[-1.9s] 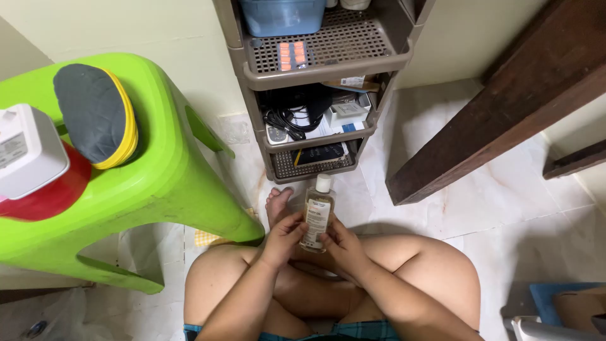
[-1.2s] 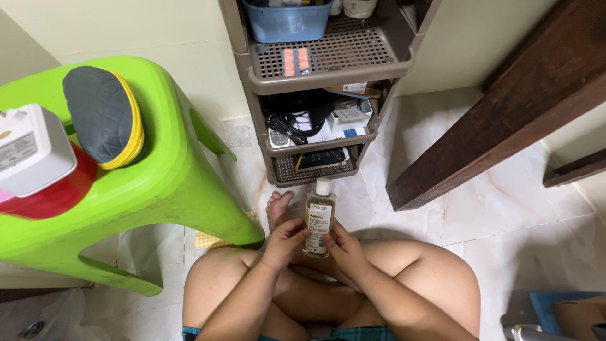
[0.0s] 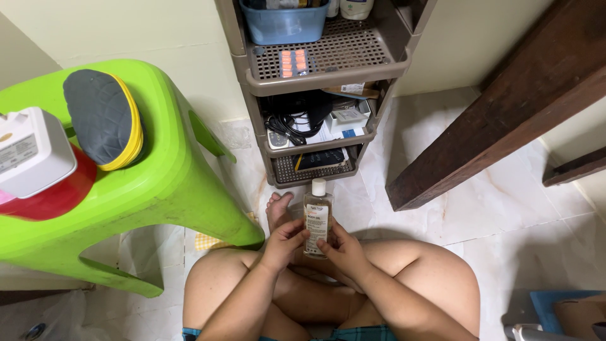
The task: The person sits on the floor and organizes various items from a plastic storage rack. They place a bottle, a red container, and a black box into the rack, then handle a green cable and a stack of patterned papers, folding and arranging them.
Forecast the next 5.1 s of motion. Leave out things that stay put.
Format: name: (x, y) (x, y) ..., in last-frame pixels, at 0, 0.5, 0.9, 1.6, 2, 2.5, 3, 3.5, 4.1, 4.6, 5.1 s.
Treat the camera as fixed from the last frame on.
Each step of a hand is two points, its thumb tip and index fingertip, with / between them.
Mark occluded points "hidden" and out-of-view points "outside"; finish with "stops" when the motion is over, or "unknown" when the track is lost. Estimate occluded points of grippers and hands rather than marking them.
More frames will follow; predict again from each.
clear bottle with white cap: (317, 221) (318, 221) (317, 222) (315, 221) (368, 135) outside outside stops
white spray can with red cap: hidden hidden hidden outside outside outside outside outside (340, 34) (341, 11) (328, 6)
left hand: (308, 233)/(310, 220) (309, 233)/(311, 220) (308, 234)/(310, 219) (310, 236)/(313, 220) (293, 220)/(310, 212) (302, 227)/(314, 220) (310, 236)/(320, 223) (319, 227)/(324, 222) (315, 236)/(322, 224) (314, 237)/(320, 225) (325, 231)/(331, 218)
right hand: (320, 243)/(323, 215) (320, 243)/(322, 216) (320, 243)/(322, 215) (316, 246)/(325, 215) (347, 157)/(364, 137) (357, 12)/outside (287, 71)/(318, 20) outside (326, 33)/outside (341, 30)/outside (206, 78)/(195, 48)

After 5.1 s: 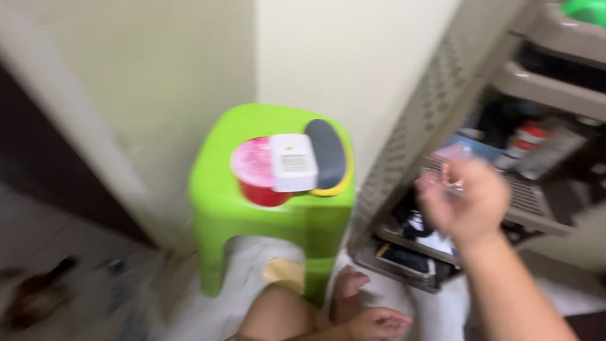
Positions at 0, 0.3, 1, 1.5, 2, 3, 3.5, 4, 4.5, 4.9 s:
round red tub with pink lid: (259, 171) (259, 171) (309, 205) (531, 186) (537, 188) stops
white plug-in device: (294, 162) (294, 162) (553, 211) (594, 250) (573, 202) (580, 179) stops
gray glasses case with yellow zipper: (328, 156) (328, 156) (328, 156) (328, 156) (328, 156) (434, 194) (501, 121) (492, 112) (500, 110) (500, 110)
left hand: (400, 323)/(410, 313) (314, 276)/(308, 252) (331, 243)/(296, 176) (545, 204)/(518, 156) (475, 173)/(477, 155) (405, 211)/(445, 169) (456, 184)/(454, 172) (455, 188)/(448, 182) (434, 244)/(439, 233) (396, 287)/(398, 277)
right hand: (422, 168)/(438, 150) (271, 220)/(267, 153) (546, 228)/(582, 220) (576, 265)/outside (545, 220)/(566, 199) (425, 213)/(447, 170) (477, 134)/(508, 115) (460, 128)/(477, 107) (451, 273)/(452, 268) (423, 279)/(424, 272)

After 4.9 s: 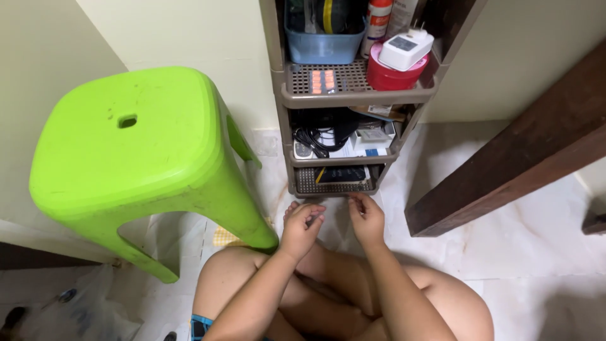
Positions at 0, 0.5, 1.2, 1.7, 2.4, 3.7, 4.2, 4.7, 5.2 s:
flat black pouch: (336, 122) (336, 122) (334, 126) (326, 172) (321, 239) (366, 164) (359, 127) (362, 120) hidden
left hand: (323, 218)/(322, 209) (329, 181)/(334, 172) (347, 138)/(338, 124) (298, 188)/(307, 179) (326, 251)/(325, 232) (301, 203)/(306, 208) (301, 204)/(302, 207) (307, 208)/(309, 207) (318, 237)/(314, 232)
right hand: (351, 202)/(352, 196) (350, 199)/(352, 189) (353, 197)/(354, 189) (368, 193)/(362, 179) (333, 214)/(330, 213) (391, 186)/(379, 181) (392, 102)/(379, 99) (348, 211)/(343, 213) (335, 232)/(330, 223)

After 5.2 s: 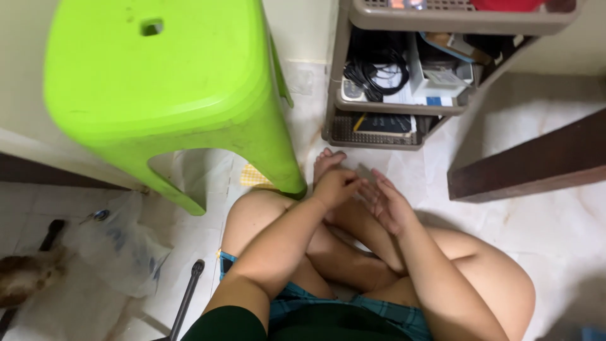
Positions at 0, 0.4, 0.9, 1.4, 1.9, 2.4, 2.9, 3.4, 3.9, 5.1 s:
left hand: (363, 186)/(358, 180) (371, 191)/(374, 173) (395, 196)/(397, 168) (372, 177)/(366, 150) (349, 162)/(354, 167) (340, 158)/(344, 161) (341, 161)/(343, 164) (343, 163)/(347, 165) (344, 163)/(350, 165) (348, 165)/(357, 170)
right hand: (382, 183)/(374, 172) (408, 179)/(360, 177) (407, 175)/(429, 149) (401, 183)/(375, 169) (385, 171)/(361, 172) (385, 172)/(362, 173) (384, 174)/(361, 174) (387, 173)/(362, 173) (388, 172)/(363, 174) (391, 180)/(369, 178)

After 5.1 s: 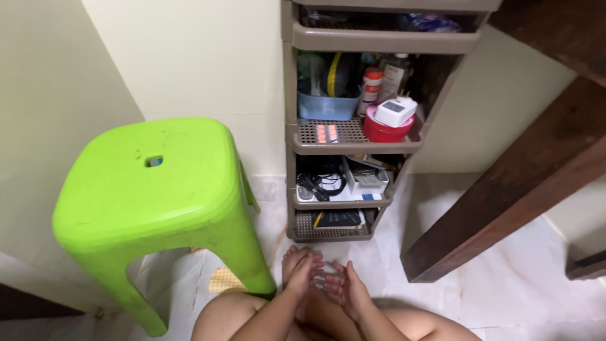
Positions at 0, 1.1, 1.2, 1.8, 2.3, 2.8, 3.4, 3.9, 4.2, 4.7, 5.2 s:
dark gray cloth with red logo: hidden hidden hidden outside outside outside outside (378, 333) (343, 320) (326, 315) (362, 290)
left hand: (310, 253)/(320, 258) (310, 253)/(313, 248) (311, 254)/(313, 247) (332, 264)/(359, 278) (415, 331)/outside outside outside (356, 313)/(370, 304) (348, 301)/(358, 295) (344, 307)/(358, 283) (338, 271)/(313, 253)
right hand: (351, 263)/(332, 264) (348, 265)/(330, 264) (349, 260)/(331, 260) outside/(475, 326) outside outside outside/(446, 340) (404, 333)/(408, 306) (349, 325)/(343, 315) (358, 325)/(342, 304) (389, 289)/(367, 285)

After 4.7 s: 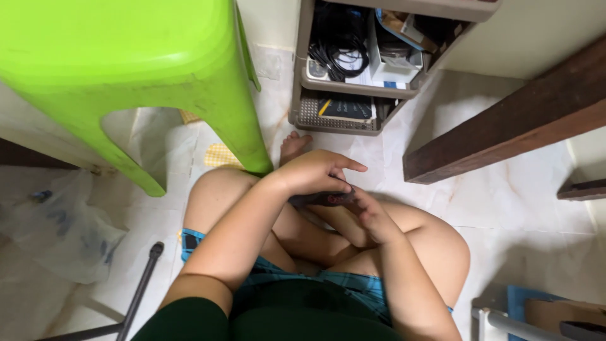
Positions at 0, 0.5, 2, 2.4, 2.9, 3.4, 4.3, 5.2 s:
flat black pouch: hidden hidden hidden (417, 33) (336, 142) (332, 188) (334, 206) (335, 209)
dark gray cloth with red logo: (324, 198) (367, 180) (360, 182) (350, 177) (380, 179) (344, 202) (351, 204) (351, 204)
left hand: (346, 192)/(364, 172) (345, 158)/(319, 134) (364, 169)/(370, 173) (442, 22)/(426, 33) (319, 136)/(323, 139) (327, 211)/(338, 164) (341, 235)/(342, 180) (338, 241)/(342, 184)
right hand: (355, 211)/(341, 191) (395, 182)/(372, 176) (374, 179)/(364, 165) (361, 175)/(353, 167) (382, 177)/(385, 165) (334, 199)/(333, 191) (343, 207)/(343, 192) (340, 208)/(337, 186)

